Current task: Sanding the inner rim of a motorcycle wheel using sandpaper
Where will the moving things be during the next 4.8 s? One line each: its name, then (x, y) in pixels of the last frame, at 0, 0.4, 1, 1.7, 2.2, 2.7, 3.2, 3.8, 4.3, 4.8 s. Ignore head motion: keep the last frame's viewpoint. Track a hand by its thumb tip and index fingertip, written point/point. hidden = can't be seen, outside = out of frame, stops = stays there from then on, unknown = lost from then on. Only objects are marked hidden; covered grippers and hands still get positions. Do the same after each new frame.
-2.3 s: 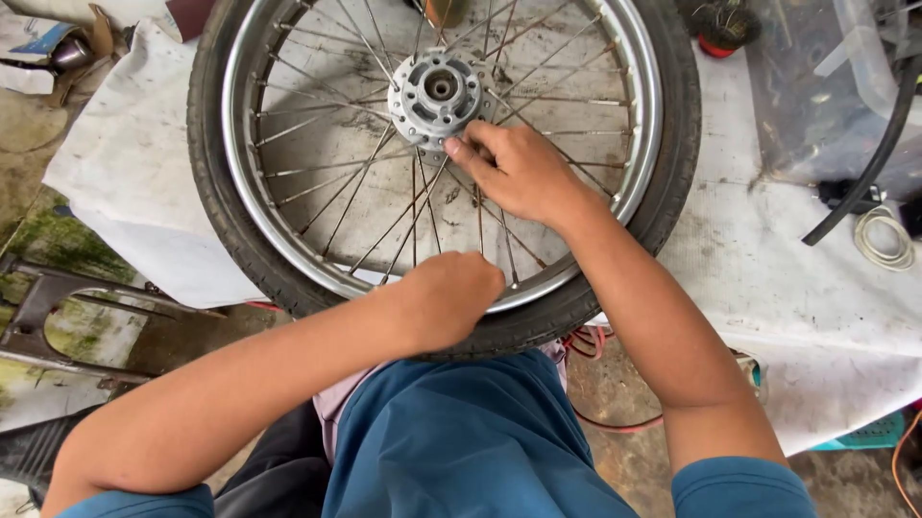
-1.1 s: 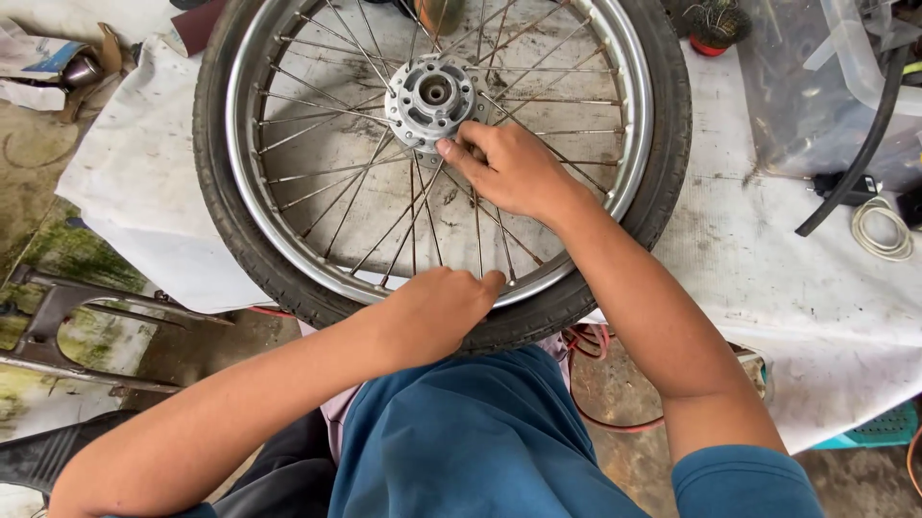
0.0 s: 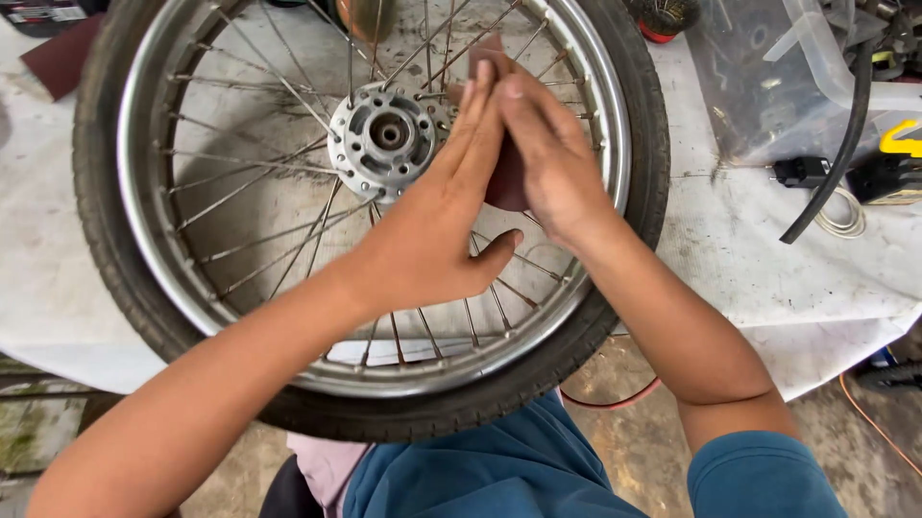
folded reddish-brown sandpaper: (504, 170) (578, 217) (546, 272) (524, 285) (511, 293) (513, 291) (516, 289) (531, 297) (507, 296) (478, 312)
left hand: (516, 235)/(503, 86) (451, 283)/(468, 233) (415, 203)/(474, 194) (447, 238)/(481, 205) (437, 240)/(474, 208) (433, 241)/(469, 210) (434, 247)/(469, 218) (436, 246)/(467, 220) (437, 247)/(469, 221) (436, 249)/(461, 223)
right hand: (503, 93)/(480, 65) (556, 237)/(558, 172) (549, 302)/(536, 268) (535, 310)/(523, 298) (526, 330)/(537, 336) (506, 320)/(528, 328) (514, 295)/(510, 300) (529, 288)/(511, 271) (506, 282)/(496, 305) (485, 284)/(512, 300)

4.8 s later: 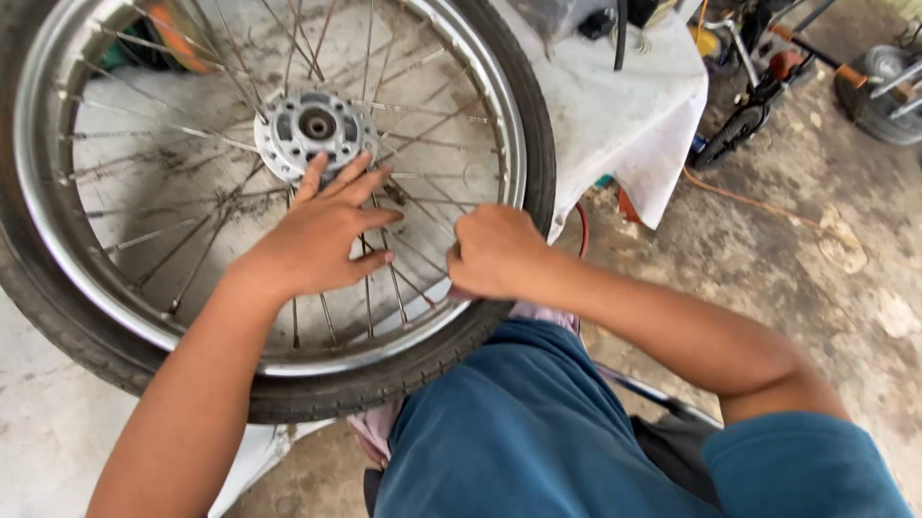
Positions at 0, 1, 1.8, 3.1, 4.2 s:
folded reddish-brown sandpaper: (460, 285) (507, 265) (489, 239) hidden hidden
right hand: (452, 259)/(476, 258) (474, 240)/(483, 244) (531, 264)/(485, 254) (490, 243)/(497, 249) (500, 238)/(504, 242)

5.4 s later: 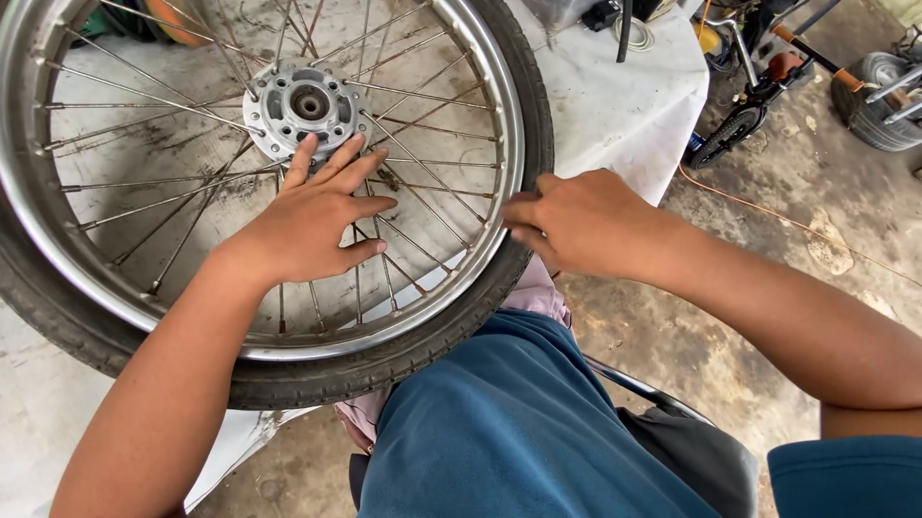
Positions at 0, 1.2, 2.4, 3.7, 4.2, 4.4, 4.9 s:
folded reddish-brown sandpaper: (519, 210) (489, 205) (485, 205) (509, 197) (503, 184) (495, 187) (491, 183)
right hand: (517, 238)/(513, 222) (499, 216)/(494, 208) (492, 215)/(477, 208) (516, 203)/(499, 202) (501, 192)/(485, 192) (496, 182)/(489, 192) (490, 182)/(489, 183)

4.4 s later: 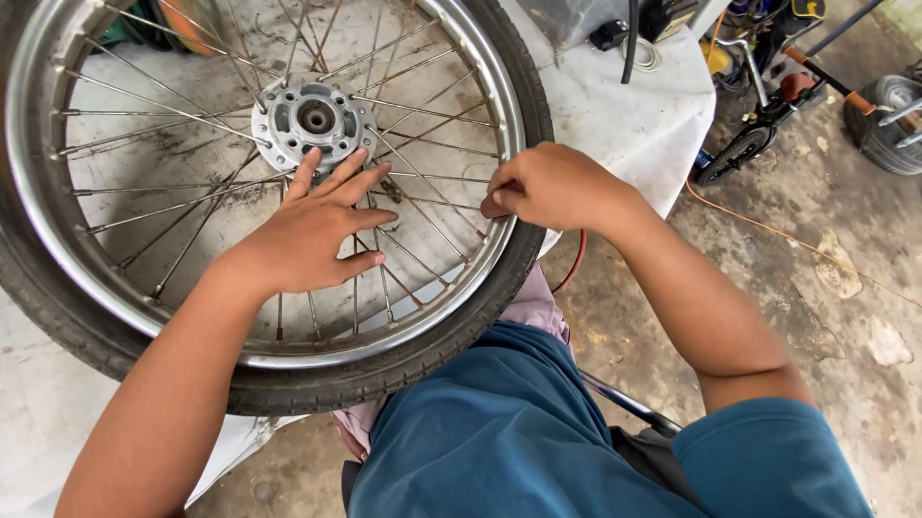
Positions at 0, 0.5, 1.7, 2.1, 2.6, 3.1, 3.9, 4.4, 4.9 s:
folded reddish-brown sandpaper: (497, 203) (494, 198) (493, 207) (482, 200) (489, 201) (485, 203) (483, 201) (485, 200) (505, 183)
right hand: (498, 198)/(491, 207) (493, 197)/(492, 198) (499, 218)/(477, 206) (514, 204)/(497, 215) (521, 206)/(491, 216) (496, 200)/(486, 208) (487, 207)/(494, 207) (483, 198)/(490, 202) (560, 224)/(564, 213)

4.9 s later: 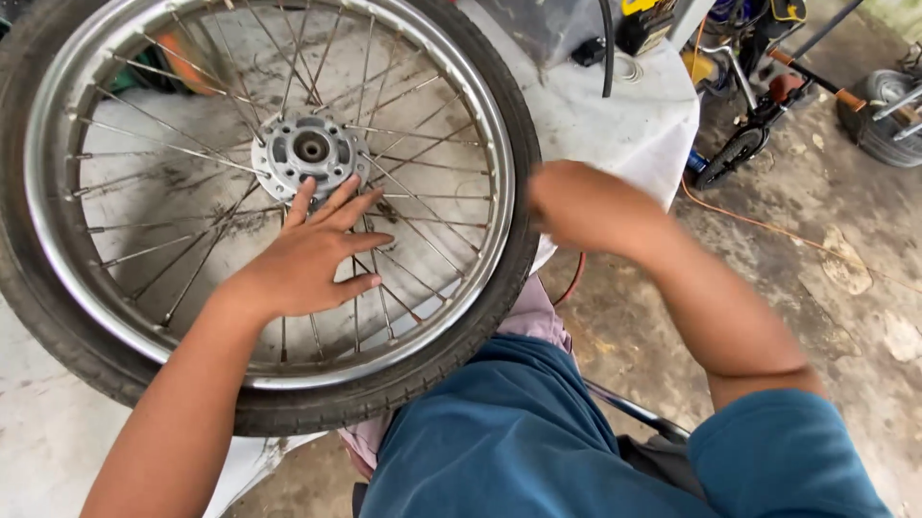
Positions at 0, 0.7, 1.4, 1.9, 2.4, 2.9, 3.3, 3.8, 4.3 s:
folded reddish-brown sandpaper: (496, 200) (526, 171) (490, 184) (507, 184) (510, 172) (476, 189) (492, 179) (483, 192) (478, 192)
left hand: (380, 284)/(388, 244) (379, 281)/(392, 249) (382, 280)/(394, 246) (381, 281)/(391, 250) (379, 280)/(391, 248) (378, 280)/(391, 250) (383, 278)/(392, 240) (432, 163)/(420, 120) (421, 165)/(413, 133)
right hand: (550, 236)/(555, 225) (521, 181)/(512, 162) (483, 185)/(491, 183) (502, 180)/(511, 178) (508, 162)/(512, 159) (478, 182)/(486, 180) (489, 187)/(484, 175) (500, 206)/(485, 207) (494, 205)/(485, 203)

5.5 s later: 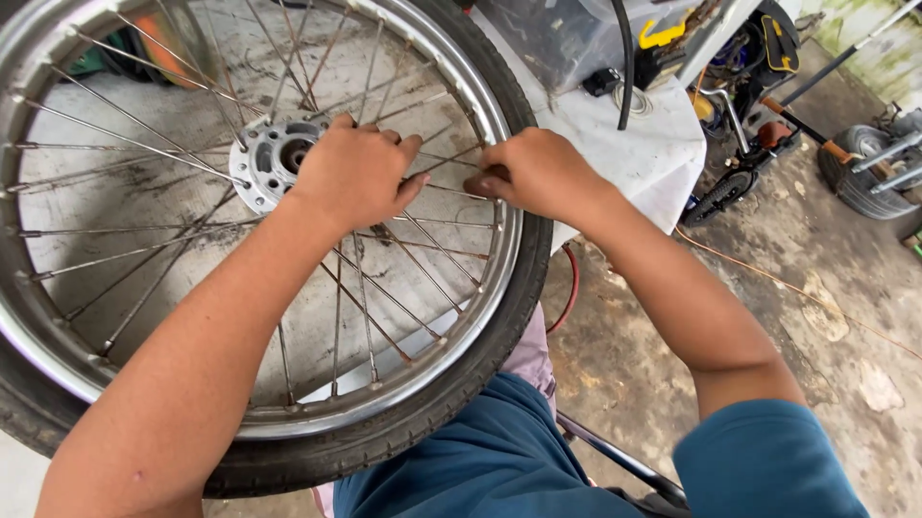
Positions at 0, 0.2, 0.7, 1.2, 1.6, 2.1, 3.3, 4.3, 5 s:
folded reddish-brown sandpaper: (483, 183) (480, 182) (487, 185) (495, 184) (479, 182) (530, 156) (498, 171) (510, 171) (485, 176)
left hand: (416, 184)/(411, 148) (416, 184)/(410, 150) (417, 183)/(409, 151) (417, 186)/(409, 153) (417, 187)/(409, 152) (430, 183)/(426, 133) (425, 183)/(407, 166) (419, 183)/(414, 160) (416, 185)/(414, 160)
right hand: (484, 187)/(481, 175) (480, 192)/(480, 177) (495, 188)/(493, 183) (507, 186)/(504, 180) (486, 195)/(482, 191) (528, 164)/(536, 136) (510, 166)/(508, 168) (517, 183)/(510, 165) (495, 191)/(482, 182)

